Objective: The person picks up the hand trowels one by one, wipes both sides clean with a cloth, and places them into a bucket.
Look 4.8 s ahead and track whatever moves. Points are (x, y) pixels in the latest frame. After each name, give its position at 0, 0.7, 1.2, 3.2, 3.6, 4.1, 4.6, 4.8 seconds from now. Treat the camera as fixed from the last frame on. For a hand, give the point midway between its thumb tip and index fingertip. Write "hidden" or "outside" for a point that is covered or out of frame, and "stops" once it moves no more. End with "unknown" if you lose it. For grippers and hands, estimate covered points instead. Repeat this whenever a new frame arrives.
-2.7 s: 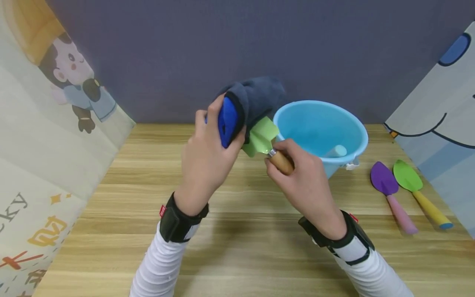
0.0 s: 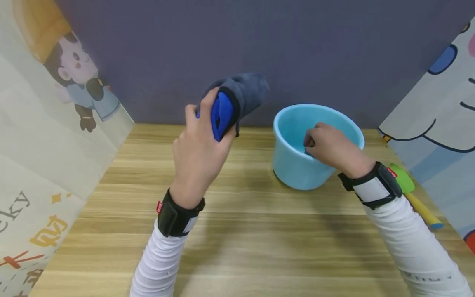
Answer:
gray and blue cloth: (234, 101) (237, 102) (237, 101) (243, 105) (243, 105) (246, 107) stops
purple trowel with pink handle: hidden hidden hidden (381, 198) (381, 192) (395, 172) (373, 154) (350, 147)
left hand: (227, 108) (230, 108) (231, 108) (236, 112) (236, 112) (239, 113) stops
right hand: (310, 148) (310, 149) (314, 149) (389, 206) (388, 203) (401, 185) (383, 167) (360, 158)

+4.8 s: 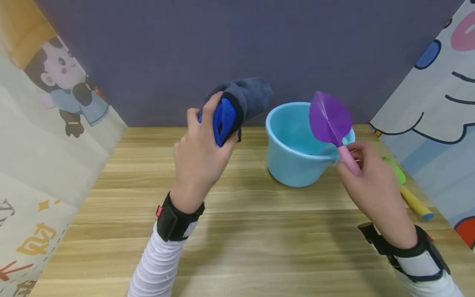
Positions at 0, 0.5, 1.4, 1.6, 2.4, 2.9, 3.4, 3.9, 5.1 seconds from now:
gray and blue cloth: (236, 105) (249, 109) (268, 136) (266, 137) (263, 135) (261, 133) (254, 128) (245, 123) (218, 107)
purple trowel with pink handle: (339, 143) (287, 136) (256, 143) (254, 144) (252, 147) (252, 148) (253, 154) stops
left hand: (230, 113) (244, 117) (263, 143) (260, 144) (258, 141) (255, 137) (250, 133) (239, 128) (211, 113)
right hand: (350, 154) (295, 147) (267, 167) (265, 165) (264, 169) stops

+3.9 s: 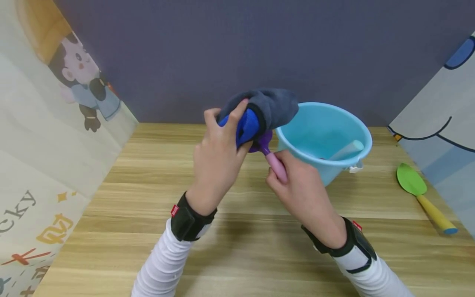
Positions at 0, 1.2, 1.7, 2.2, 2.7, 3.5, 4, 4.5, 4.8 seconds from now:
gray and blue cloth: (258, 114) (229, 98) (217, 92) (240, 102) (278, 129) (277, 128) (277, 127) (271, 126) (270, 124)
left hand: (252, 120) (222, 104) (212, 99) (235, 110) (272, 132) (272, 133) (273, 131) (268, 127) (266, 126)
right hand: (275, 168) (275, 165) (278, 160) (280, 156) (282, 156) (283, 159) (283, 159) (280, 162) (280, 162)

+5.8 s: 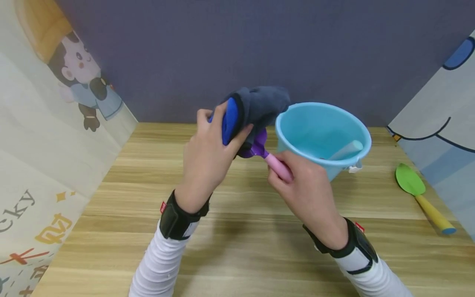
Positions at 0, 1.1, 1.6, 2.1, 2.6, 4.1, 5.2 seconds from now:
gray and blue cloth: (247, 113) (225, 101) (221, 99) (227, 98) (274, 124) (237, 108) (219, 97)
purple trowel with pink handle: (263, 153) (261, 153) (263, 152) (270, 147) (273, 148) (264, 151) (263, 152)
left hand: (241, 114) (219, 103) (216, 101) (223, 102) (269, 126) (234, 108) (215, 99)
right hand: (275, 168) (274, 170) (277, 164) (281, 156) (283, 157) (275, 162) (275, 162)

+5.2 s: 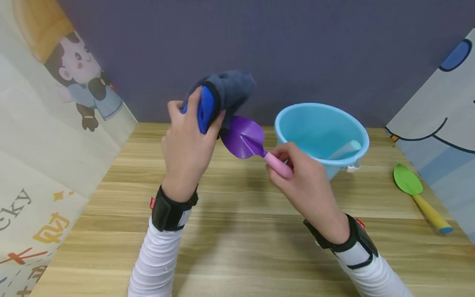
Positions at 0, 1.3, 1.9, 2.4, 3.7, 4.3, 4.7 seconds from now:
gray and blue cloth: (218, 97) (262, 117) (274, 124) (270, 123) (246, 110) (234, 106) (235, 106)
purple trowel with pink handle: (261, 152) (272, 142) (268, 143) (267, 143) (263, 147) (268, 150) (310, 130)
left hand: (214, 99) (258, 120) (270, 129) (267, 126) (241, 112) (230, 107) (231, 108)
right hand: (274, 162) (278, 150) (277, 158) (276, 159) (273, 162) (286, 162) (328, 139)

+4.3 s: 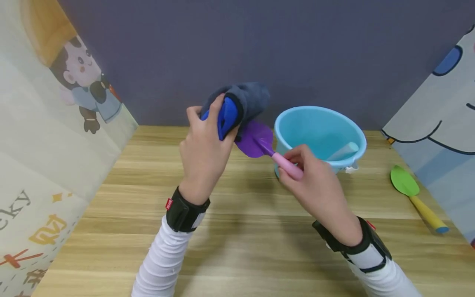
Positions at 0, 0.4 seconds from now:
purple trowel with pink handle: (269, 152) (310, 132)
right hand: (286, 163) (327, 141)

